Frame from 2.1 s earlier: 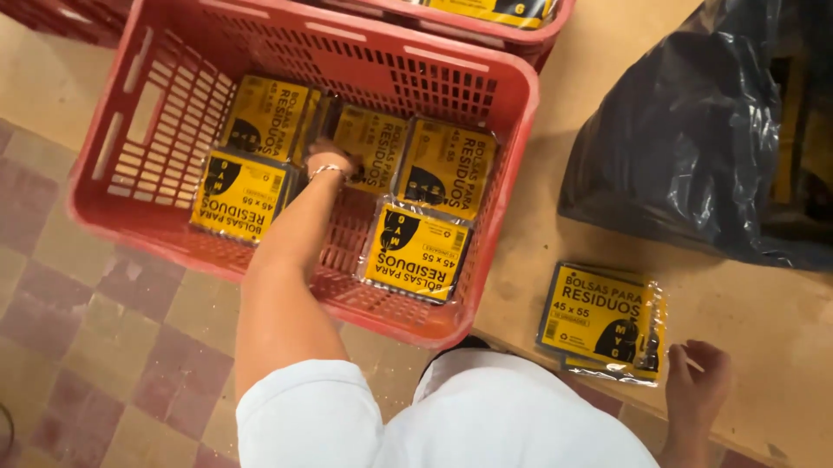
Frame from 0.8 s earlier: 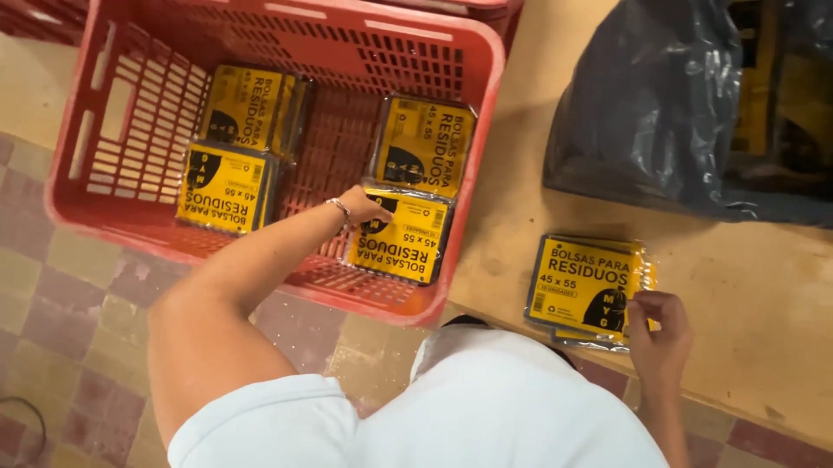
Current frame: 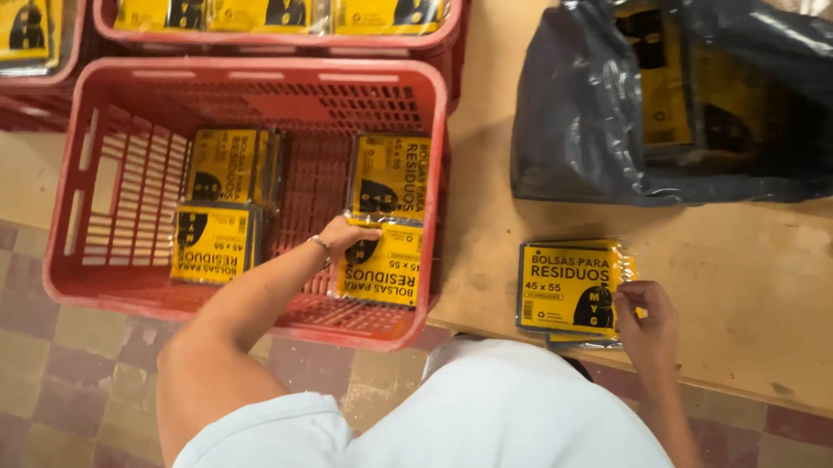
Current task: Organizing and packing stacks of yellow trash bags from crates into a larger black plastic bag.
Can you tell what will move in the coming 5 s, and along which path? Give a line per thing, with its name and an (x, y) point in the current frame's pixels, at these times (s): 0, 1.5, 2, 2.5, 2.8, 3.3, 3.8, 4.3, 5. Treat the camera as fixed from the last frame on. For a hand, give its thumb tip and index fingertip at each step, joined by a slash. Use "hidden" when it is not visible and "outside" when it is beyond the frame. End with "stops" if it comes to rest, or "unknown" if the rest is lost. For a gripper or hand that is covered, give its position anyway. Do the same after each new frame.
stack of yellow trash bag packs: (573, 291) (573, 291) (573, 291) (573, 291) (573, 291) (573, 285) (583, 286) (602, 302) (596, 305)
stack of yellow trash bag packs: (383, 261) (347, 261) (683, 358) (702, 268) (764, 282) stops
yellow trash bag pack: (383, 261) (344, 264) (550, 256) (703, 250) (764, 275) (773, 275) stops
left hand: (381, 233)/(375, 230) (343, 245)/(310, 212) (685, 395)/(714, 364) (799, 311)/(830, 313) (823, 344)/outside (535, 288)/(511, 276) (561, 283)/(537, 266) (577, 307)/(553, 292) (579, 318)/(562, 309)
right hand: (620, 296)/(618, 294) (653, 297)/(653, 296) outside (776, 318)/(771, 303) (770, 366)/(760, 362) (615, 299)/(621, 281) (624, 278)/(635, 265) (657, 317)/(663, 306) (635, 318)/(643, 313)

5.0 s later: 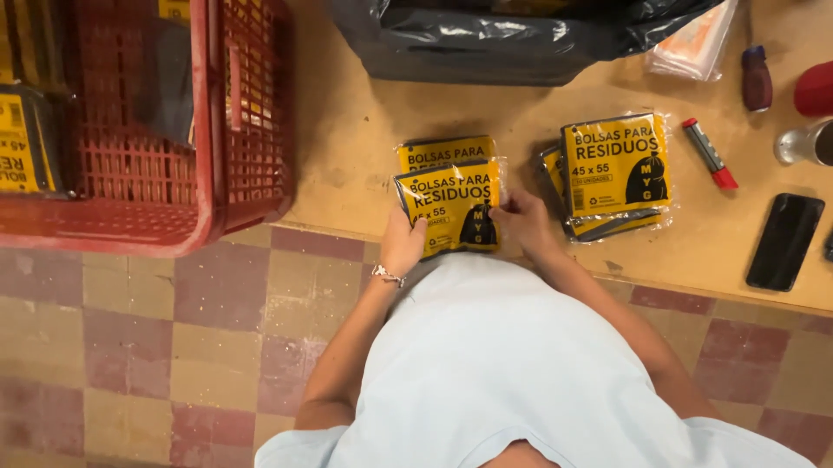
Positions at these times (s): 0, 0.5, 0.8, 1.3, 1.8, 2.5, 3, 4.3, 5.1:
stack of yellow trash bag packs: (449, 202) (446, 193) (446, 182) (460, 183) (460, 183) (460, 183) (460, 183) (442, 181) (430, 180)
yellow trash bag pack: (616, 164) (616, 164) (616, 164) (613, 164) (584, 180) (476, 191) (459, 185) hidden hidden
yellow trash bag pack: hidden hidden hidden hidden hidden (613, 178) (586, 174) (431, 171) (407, 174)
left hand: (429, 215)/(418, 207) (427, 194)/(403, 181) (423, 183)/(400, 167) (562, 220)/(555, 193) (565, 206)/(527, 192) (455, 196)/(433, 177) (550, 232)/(532, 204) (423, 187)/(406, 180) (580, 217)/(556, 197)
right hand: (488, 213)/(496, 208) (482, 199)/(493, 194) (487, 189)/(497, 184) (604, 201)/(635, 165) (585, 231)/(594, 195) (511, 190)/(513, 182) (597, 193)/(621, 165) (502, 196)/(508, 187) (614, 207)/(626, 188)

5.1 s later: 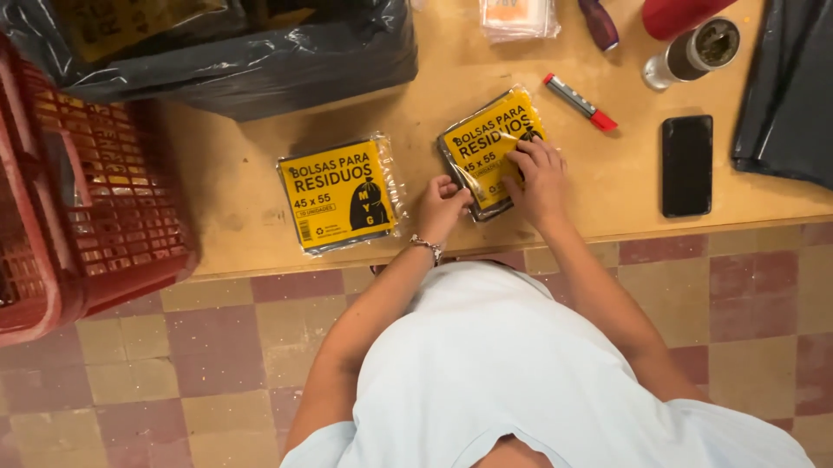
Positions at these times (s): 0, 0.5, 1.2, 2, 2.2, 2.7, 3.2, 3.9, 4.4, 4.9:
stack of yellow trash bag packs: (338, 195) (338, 195) (338, 195) (349, 194) (346, 201) (347, 181) (351, 181) (355, 200) (377, 201) (379, 199)
yellow trash bag pack: (495, 147) (498, 143) (378, 194) (327, 194) (326, 200) hidden hidden hidden (367, 202) (370, 200)
left hand: (470, 193)/(450, 181) (482, 176)/(460, 172) (354, 195)/(320, 186) (319, 199)/(287, 193) (315, 213)/(296, 195) (307, 211)/(278, 167) (327, 208)/(309, 173) (328, 225)/(315, 192) (364, 215)/(349, 234) (347, 188)/(323, 184)
right hand: (506, 175)/(510, 154) (509, 174)/(515, 150) (431, 191)/(443, 186) (330, 196)/(378, 181) (331, 217)/(355, 199) (356, 214)/(355, 187) (347, 205)/(357, 191) (354, 217)/(358, 164) (369, 215)/(373, 172) (378, 211)/(404, 205)

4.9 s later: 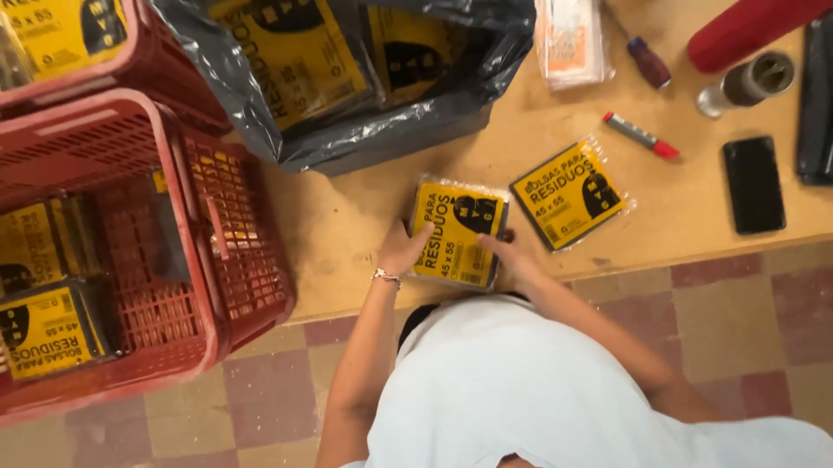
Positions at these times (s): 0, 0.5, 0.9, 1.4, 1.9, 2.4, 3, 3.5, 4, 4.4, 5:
large black plastic bag: (351, 81) (351, 81) (351, 81) (351, 81) (352, 40) (364, 32) (342, 15) (347, 3) (374, 161) (418, 170) (413, 187)
stack of yellow trash bag packs: (458, 234) (432, 268) (443, 54) outside outside outside (393, 145) stops
yellow trash bag pack: (458, 234) (429, 267) (452, 54) outside outside outside (393, 145) stops
left hand: (441, 224)/(408, 223) (411, 307)/(391, 283) (413, 41)/(377, 111) (438, 38)/(403, 73) (465, 125)/(465, 112) (467, 21)/(474, 2) outside outside (245, 171)/(262, 212) (262, 294)/(272, 293) (280, 167)/(283, 174)
right hand: (470, 243)/(487, 238) (471, 274)/(434, 243) (423, 46)/(413, 59) outside (409, 12)/outside outside (405, 106)/(376, 6) (399, 120)/(377, 126) (521, 82)/(543, 122) (724, 19)/(714, 31) outside

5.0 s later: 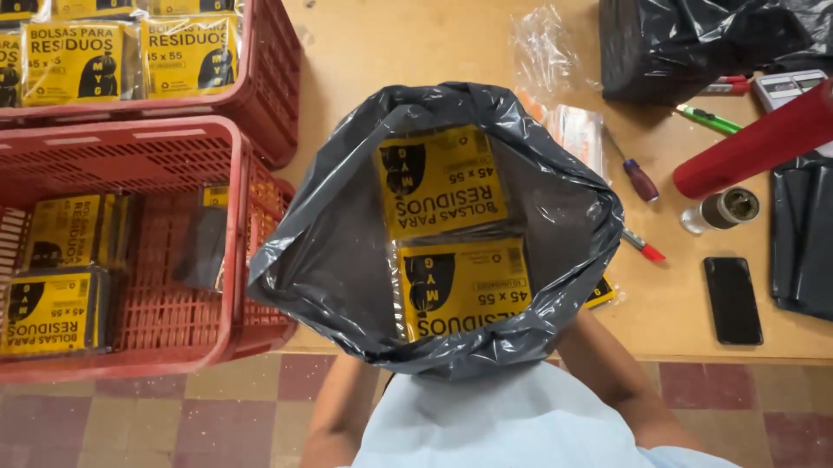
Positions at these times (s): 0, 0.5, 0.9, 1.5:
large black plastic bag: (440, 231) (446, 217) (462, 231) (451, 242)
left hand: (330, 197)/(330, 203) (368, 97)/(366, 115) (424, 201)/(434, 199) (366, 312)/(337, 288)
right hand: (553, 59)/(555, 64) (517, 59)/(513, 69) (569, 187)/(555, 183) (622, 253)/(655, 235)

